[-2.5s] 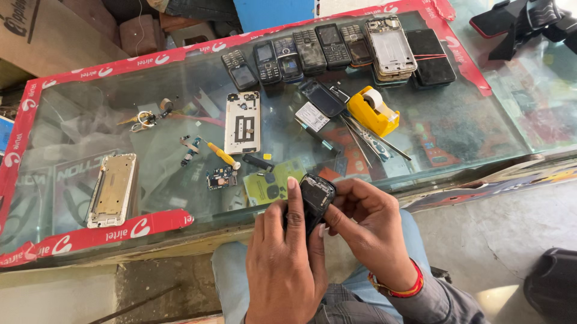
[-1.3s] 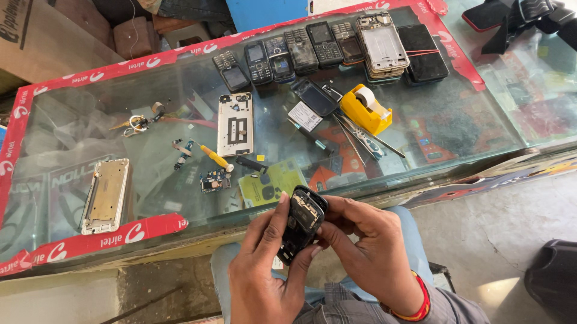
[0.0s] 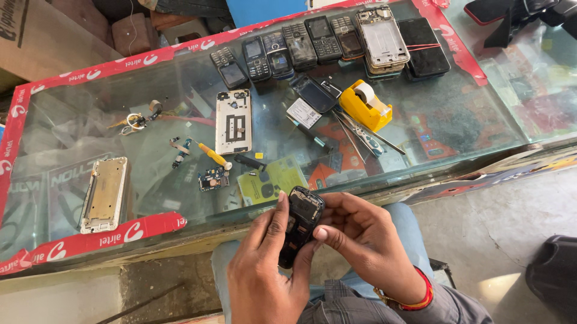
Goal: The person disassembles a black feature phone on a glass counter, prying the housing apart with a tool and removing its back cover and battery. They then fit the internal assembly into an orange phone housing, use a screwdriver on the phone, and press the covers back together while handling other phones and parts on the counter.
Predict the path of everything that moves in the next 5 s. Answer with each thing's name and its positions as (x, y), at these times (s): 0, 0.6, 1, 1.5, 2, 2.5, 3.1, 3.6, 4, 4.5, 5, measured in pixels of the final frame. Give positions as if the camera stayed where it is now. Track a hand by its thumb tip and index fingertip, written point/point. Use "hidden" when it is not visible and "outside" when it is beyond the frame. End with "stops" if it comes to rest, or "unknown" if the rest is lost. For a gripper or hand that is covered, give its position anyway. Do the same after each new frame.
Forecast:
black feature phone: (299, 226) (322, 214) (326, 217) (327, 215) (334, 231) (334, 247) (342, 250) (336, 239) (347, 243) (356, 254) (333, 213)
left hand: (313, 243)/(281, 192) (325, 253)/(301, 207) (311, 239)/(306, 204) (304, 226)/(299, 212) (332, 237)/(324, 218) (334, 239)/(328, 235) (352, 253)/(335, 241) (334, 246)/(319, 237) (350, 251)/(334, 235) (354, 258)/(344, 246) (322, 230)/(300, 183)
right hand: (319, 231)/(313, 203) (351, 197)/(341, 187) (348, 202)/(338, 191) (357, 214)/(352, 198) (351, 229)/(345, 212) (343, 237)/(347, 226) (349, 253)/(353, 232) (352, 252)/(359, 222) (356, 249)/(366, 226) (344, 259)/(355, 233) (333, 240)/(344, 218)

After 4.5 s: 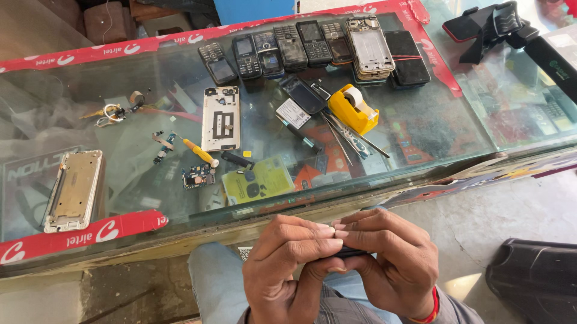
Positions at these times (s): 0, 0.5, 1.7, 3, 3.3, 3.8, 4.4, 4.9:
black feature phone: (345, 253) (322, 213) (310, 194) (311, 200) (314, 208) (305, 232) (308, 261) (309, 272)
left hand: (343, 256)/(334, 245) (311, 230)/(289, 183) (309, 211)/(293, 179) (316, 222)/(306, 177) (324, 231)/(293, 175) (270, 214)/(283, 199) (279, 258)/(278, 240) (279, 274)/(278, 260)
right hand: (333, 258)/(344, 232) (321, 239)/(333, 217) (331, 200)/(332, 159) (338, 192)/(325, 156) (345, 200)/(332, 157) (342, 224)/(326, 177) (348, 240)/(318, 198) (345, 247)/(312, 209)

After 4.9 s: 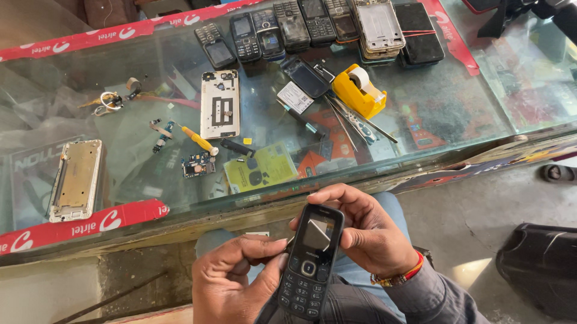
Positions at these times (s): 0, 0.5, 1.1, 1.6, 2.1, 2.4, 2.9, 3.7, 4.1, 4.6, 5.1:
black feature phone: (311, 261) (305, 245) (292, 228) (286, 233) (285, 232) (283, 229) (289, 233) (290, 239) (286, 234) (285, 239) (285, 241)
left hand: (282, 263)/(280, 249) (280, 240)/(288, 229) (299, 252)/(273, 209) (294, 250)/(270, 217) (300, 248)/(271, 213) (289, 246)/(272, 209) (300, 248)/(278, 218) (301, 250)/(277, 219) (301, 254)/(275, 208) (300, 267)/(280, 214) (300, 271)/(286, 212)
right hand: (347, 237)/(315, 198) (336, 226)/(311, 189) (324, 229)/(308, 182) (318, 243)/(308, 194) (310, 248)/(309, 195) (311, 245)/(307, 188) (320, 239)/(313, 182) (327, 243)/(312, 184) (322, 240)/(309, 182) (321, 243)/(306, 187) (324, 245)/(306, 191)

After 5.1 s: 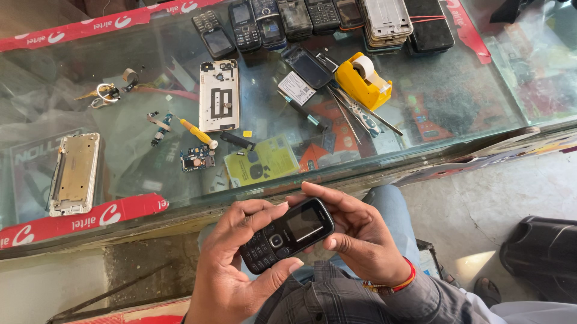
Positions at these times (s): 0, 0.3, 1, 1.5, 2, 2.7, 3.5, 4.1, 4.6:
black feature phone: (286, 236) (287, 238) (291, 234) (294, 228) (293, 229) (284, 224) (286, 227) stops
left hand: (302, 267)/(287, 207) (300, 260)/(283, 207) (303, 256)/(289, 201) (304, 249)/(290, 197) (300, 250)/(289, 198) (293, 246)/(287, 206) (291, 248)/(293, 208) (293, 250)/(294, 207) (296, 251)/(296, 207)
right hand: (326, 240)/(307, 185) (328, 244)/(309, 187) (330, 238)/(316, 182) (319, 241)/(315, 179) (318, 241)/(313, 185) (317, 234)/(312, 193) (323, 235)/(311, 209) (326, 234)/(314, 209) (329, 235)/(317, 209)

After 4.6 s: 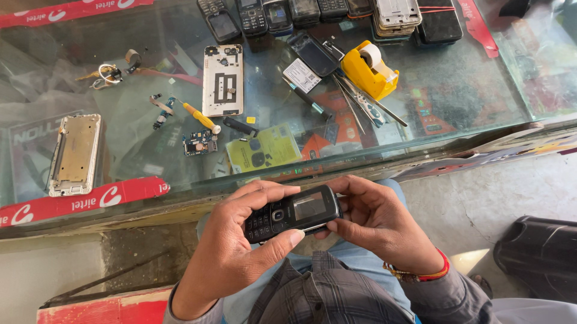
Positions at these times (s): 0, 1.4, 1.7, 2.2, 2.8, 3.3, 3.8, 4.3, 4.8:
black feature phone: (291, 214) (301, 208) (302, 207) (301, 207) (302, 208) (302, 209) (303, 207) (305, 210) (314, 190)
left hand: (297, 237)/(298, 194) (306, 232)/(299, 181) (309, 232)/(303, 180) (306, 231)/(305, 180) (307, 234)/(306, 179) (308, 235)/(307, 180) (311, 234)/(309, 176) (312, 235)/(307, 179) (293, 192)/(294, 171)
right hand: (330, 223)/(318, 198) (333, 223)/(320, 173) (334, 223)/(320, 172) (330, 226)/(321, 172) (331, 226)/(322, 172) (343, 218)/(327, 169) (344, 219)/(329, 171) (344, 219)/(329, 171) (342, 191)/(339, 160)

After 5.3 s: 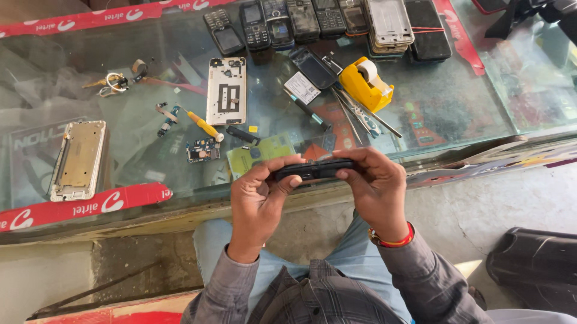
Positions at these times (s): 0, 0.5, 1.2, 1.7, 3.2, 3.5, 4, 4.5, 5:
black feature phone: (313, 170) (312, 147) (312, 148) (303, 147) (310, 147) stops
left hand: (298, 178)/(296, 160) (299, 147)/(300, 139) (296, 147)/(302, 140) (284, 132)/(290, 124) (295, 150)/(298, 140) (294, 146)/(296, 136) (310, 152)/(307, 138) (313, 153)/(314, 138) (302, 148)/(299, 137)
right hand: (340, 168)/(339, 154) (329, 141)/(321, 136) (333, 142)/(326, 135) (320, 170)/(318, 136) (317, 152)/(316, 137) (321, 154)/(321, 133) (321, 156)/(323, 142) (319, 159)/(325, 146) (318, 161)/(321, 140)

